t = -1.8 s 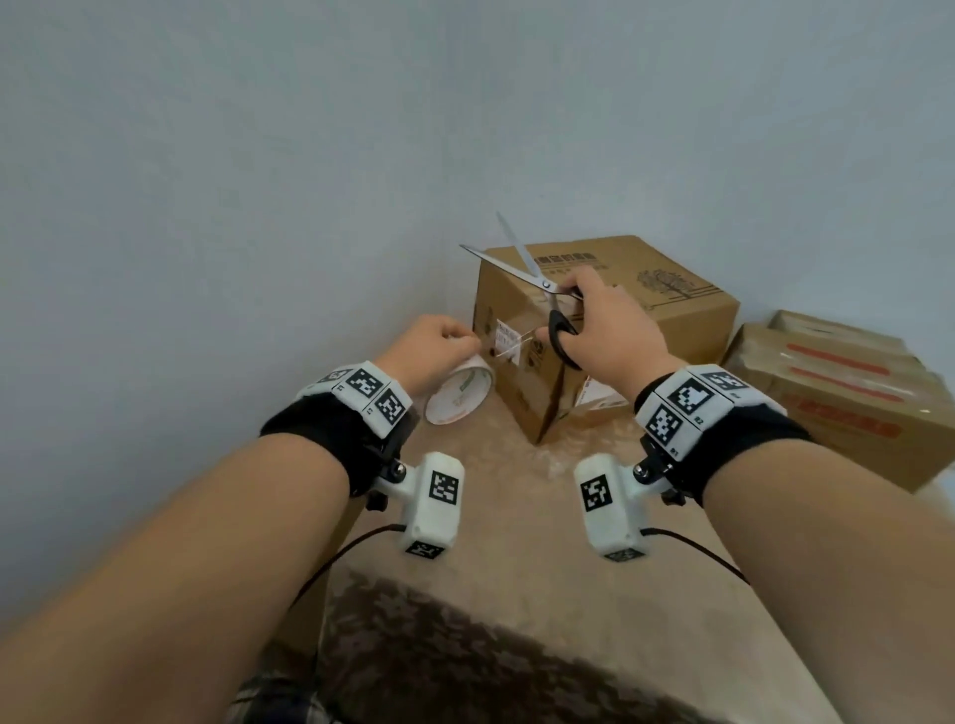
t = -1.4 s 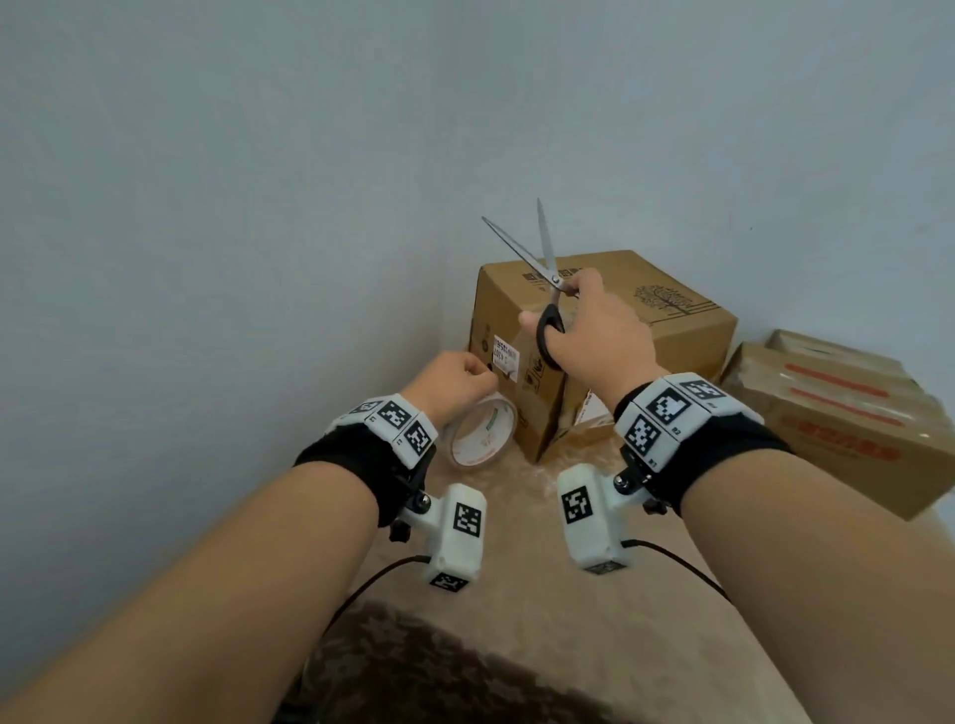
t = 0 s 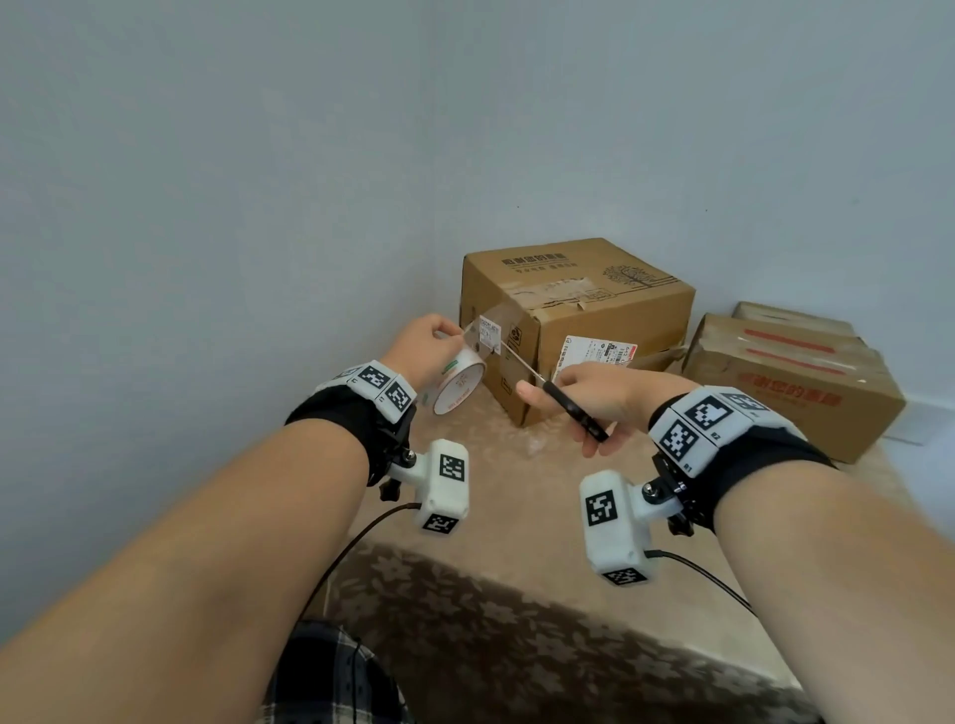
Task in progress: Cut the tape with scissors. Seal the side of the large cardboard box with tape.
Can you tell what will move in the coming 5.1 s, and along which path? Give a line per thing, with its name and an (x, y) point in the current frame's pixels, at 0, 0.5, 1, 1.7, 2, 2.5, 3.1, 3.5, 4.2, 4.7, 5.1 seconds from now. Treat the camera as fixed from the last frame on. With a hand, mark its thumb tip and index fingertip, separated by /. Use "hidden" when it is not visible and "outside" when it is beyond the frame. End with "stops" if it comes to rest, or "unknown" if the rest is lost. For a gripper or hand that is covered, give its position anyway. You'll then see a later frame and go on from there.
black-handled scissors: (540, 379) (519, 369) (525, 370) (517, 462) stops
roll of clear tape: (455, 381) (460, 388) (448, 395) (448, 358) (443, 368) (495, 358) (492, 359) (496, 355) (533, 379) (575, 344) (605, 354)
left hand: (460, 335)/(462, 334) (475, 338)/(469, 346) (463, 347)/(459, 354) (456, 303)/(454, 315) (439, 317)/(440, 328) (502, 318)/(508, 313) (510, 312)/(506, 323) (508, 305)/(507, 316) (547, 322)/(543, 290) (553, 284)/(541, 300) (525, 256)/(520, 270)
right hand: (511, 381)/(543, 410) (489, 370)/(530, 392) (494, 388)/(534, 394) (511, 277)/(525, 270) (506, 325)/(524, 281) (533, 300)/(509, 288) (558, 289)/(554, 272) (596, 277)/(595, 267) (550, 320)/(552, 332) (570, 286)/(576, 276) (581, 276)/(607, 295)

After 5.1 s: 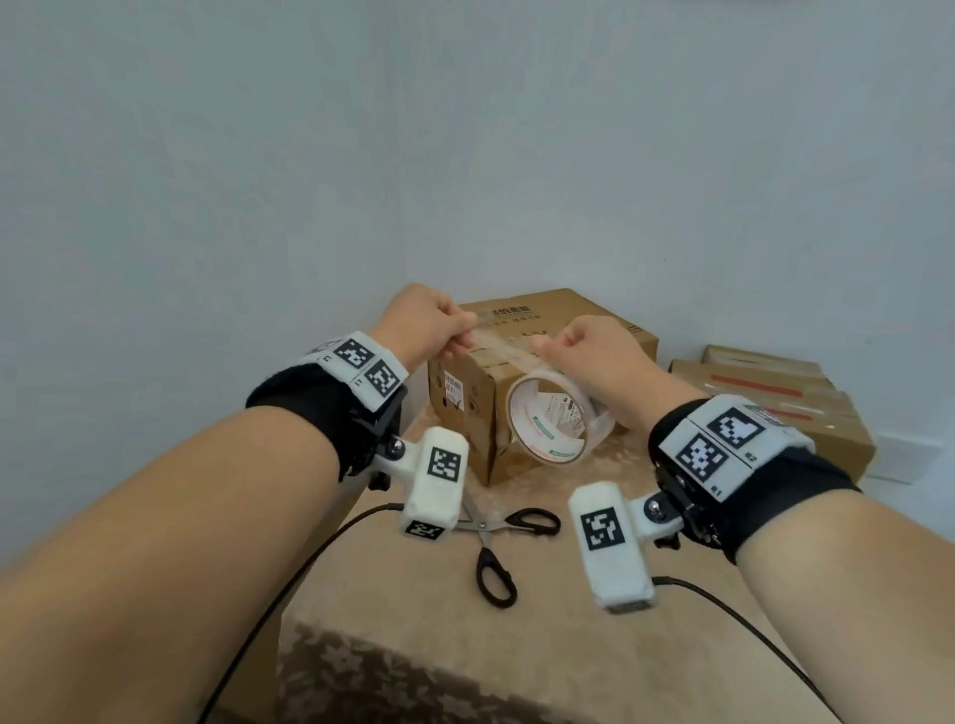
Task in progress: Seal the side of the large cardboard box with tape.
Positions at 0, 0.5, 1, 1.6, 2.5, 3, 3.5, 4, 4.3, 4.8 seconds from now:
black-handled scissors: (483, 527) (483, 527) (483, 527) (483, 527) (483, 527) (483, 527) (483, 527) (483, 527) (484, 526) (552, 526)
roll of clear tape: (558, 415) (548, 398) (544, 397) (533, 410) (531, 476) (493, 459) (485, 457) (488, 458) (484, 459) (480, 452)
large cardboard box with tree print: (540, 373) (540, 373) (540, 373) (540, 373) (540, 373) (558, 370) (566, 375) (558, 380) stops
left hand: (476, 316)/(471, 331) (477, 339)/(469, 343) (478, 335)/(470, 338) (494, 356)/(500, 342) (521, 385)/(490, 356) (491, 376)/(494, 341) (487, 361)/(496, 342) (477, 429)/(461, 408) (471, 427)/(461, 399) (489, 417)/(483, 381)
right hand: (529, 337)/(556, 355) (530, 350)/(544, 347) (528, 348)/(539, 346) (510, 355)/(522, 363) (521, 417)/(522, 423) (490, 410)/(486, 416) (476, 408)/(486, 410) (518, 458)/(511, 451) (488, 572)/(510, 512) (584, 539)/(576, 491)

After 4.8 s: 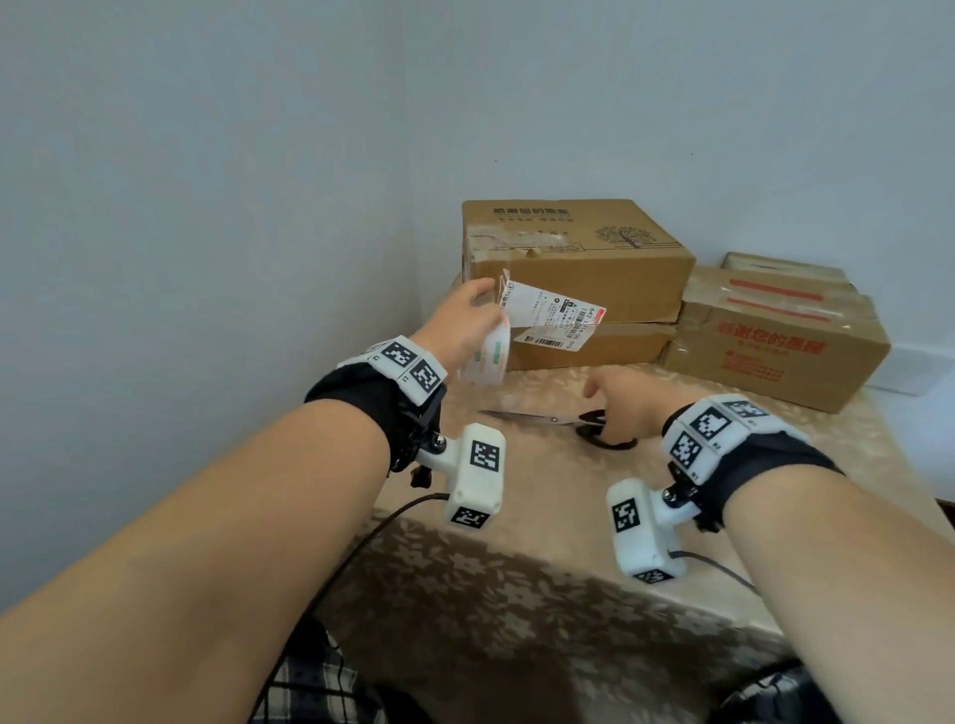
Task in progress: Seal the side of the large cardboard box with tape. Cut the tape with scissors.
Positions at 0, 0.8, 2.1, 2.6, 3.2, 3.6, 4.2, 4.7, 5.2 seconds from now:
black-handled scissors: (558, 419) (546, 320) (513, 346) (513, 434) stops
roll of clear tape: (489, 348) (462, 337) (414, 351) (410, 283) (398, 301) (435, 350) (444, 328) (448, 321) (436, 339)
left hand: (499, 311)/(493, 278) (458, 299)/(456, 310) (405, 308)/(408, 324) (424, 261)/(402, 255) (405, 291)/(395, 282) (451, 350)/(446, 335) (469, 326)/(461, 300) (465, 323)/(449, 305) (455, 340)/(442, 326)
right hand: (588, 429)/(583, 388) (534, 336)/(550, 351) (507, 381)/(523, 365) (489, 264)/(499, 276) (438, 302)/(456, 233) (446, 332)/(451, 334) (457, 299)/(462, 307) (472, 292)/(473, 301) (461, 321)/(456, 313)

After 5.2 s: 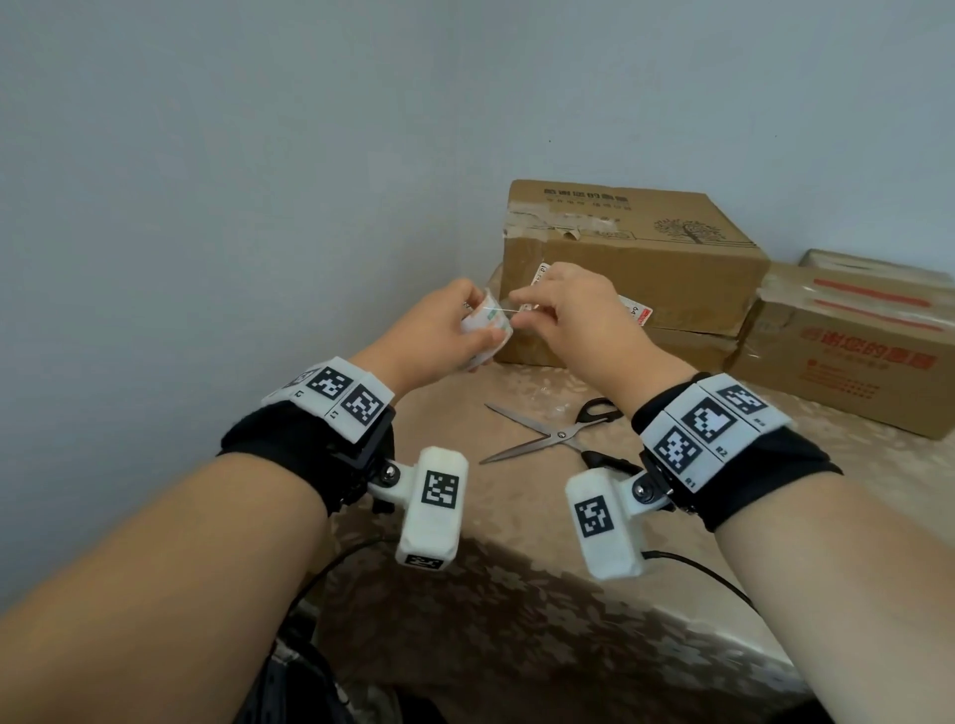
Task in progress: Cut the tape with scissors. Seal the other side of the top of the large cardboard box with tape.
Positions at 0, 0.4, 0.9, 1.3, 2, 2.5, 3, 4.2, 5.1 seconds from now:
roll of clear tape: (486, 327) (456, 348) hidden hidden (452, 349) stops
large cardboard box with tree print: (631, 275) (631, 275) (631, 275) (627, 270) (632, 230) (627, 291) (665, 219) (612, 177) (580, 269)
left hand: (504, 330)/(491, 314) (468, 364)/(457, 348) (549, 245)/(548, 209) (533, 304)/(544, 216) (505, 143)/(508, 165) (550, 208)/(513, 174) (570, 224)/(528, 189) (518, 113)/(481, 142) (655, 247)/(633, 240)
right hand: (513, 310)/(507, 301) (495, 337)/(502, 333) (554, 247)/(556, 202) (585, 260)/(595, 213) (784, 165)/(775, 153) (775, 203)/(783, 227) (778, 84)/(808, 29) (716, 212)/(730, 187) (661, 244)/(644, 248)

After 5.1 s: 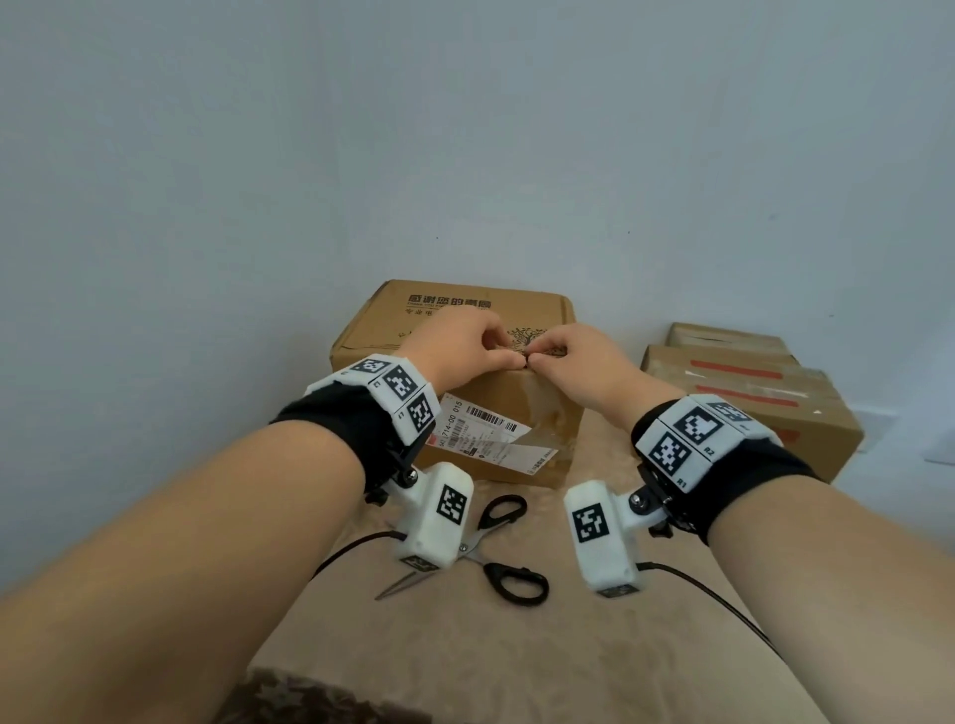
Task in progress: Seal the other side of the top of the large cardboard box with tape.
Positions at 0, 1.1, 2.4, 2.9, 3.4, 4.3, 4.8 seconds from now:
roll of clear tape: (300, 531) (300, 531) (300, 531) (300, 531) (351, 535) (401, 583) (497, 467)
left hand: (526, 356)/(509, 347) (497, 371)/(512, 351) (503, 356)/(516, 340) (401, 407)/(401, 378) (366, 482)/(356, 498) (427, 484)/(406, 513) (506, 375)/(487, 397)
right hand: (532, 351)/(519, 352) (517, 349)/(527, 379) (529, 367)/(522, 355) (538, 379)/(523, 345) (422, 507)/(456, 428) (549, 290)/(540, 309) (538, 376)/(533, 384)

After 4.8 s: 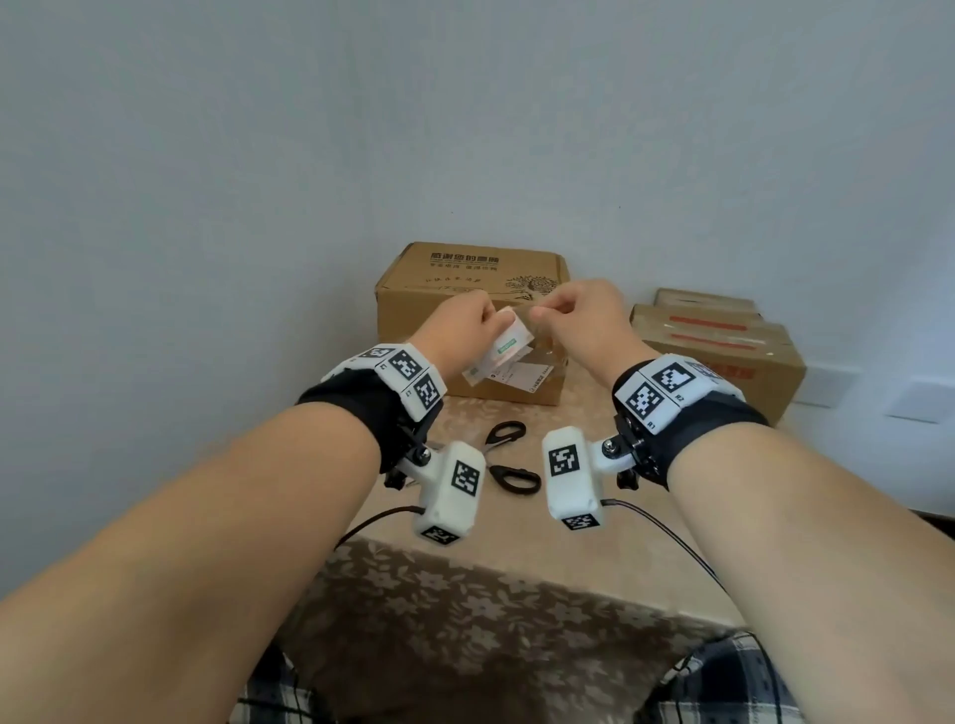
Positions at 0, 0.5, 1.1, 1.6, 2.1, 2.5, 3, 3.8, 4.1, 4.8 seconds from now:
roll of clear tape: (500, 346) (540, 360) (544, 350) (532, 319) (533, 323) (574, 298) (576, 284) (572, 308) (560, 319) (549, 327)
left hand: (509, 308)/(494, 326) (538, 329)/(536, 348) (545, 269)/(539, 258) (524, 241)/(521, 250) (526, 259)/(521, 270) (537, 248)/(536, 255) (542, 235)/(535, 236) (532, 255)/(515, 257) (527, 268)/(509, 272) (546, 285)/(541, 275)
right hand: (534, 308)/(530, 314) (560, 271)/(553, 273) (541, 238)/(536, 238) (530, 264)/(537, 281) (524, 301)/(549, 284) (578, 252)/(555, 255) (549, 254)/(561, 245) (541, 274)/(548, 274) (529, 288)/(539, 302) (547, 278)/(549, 310)

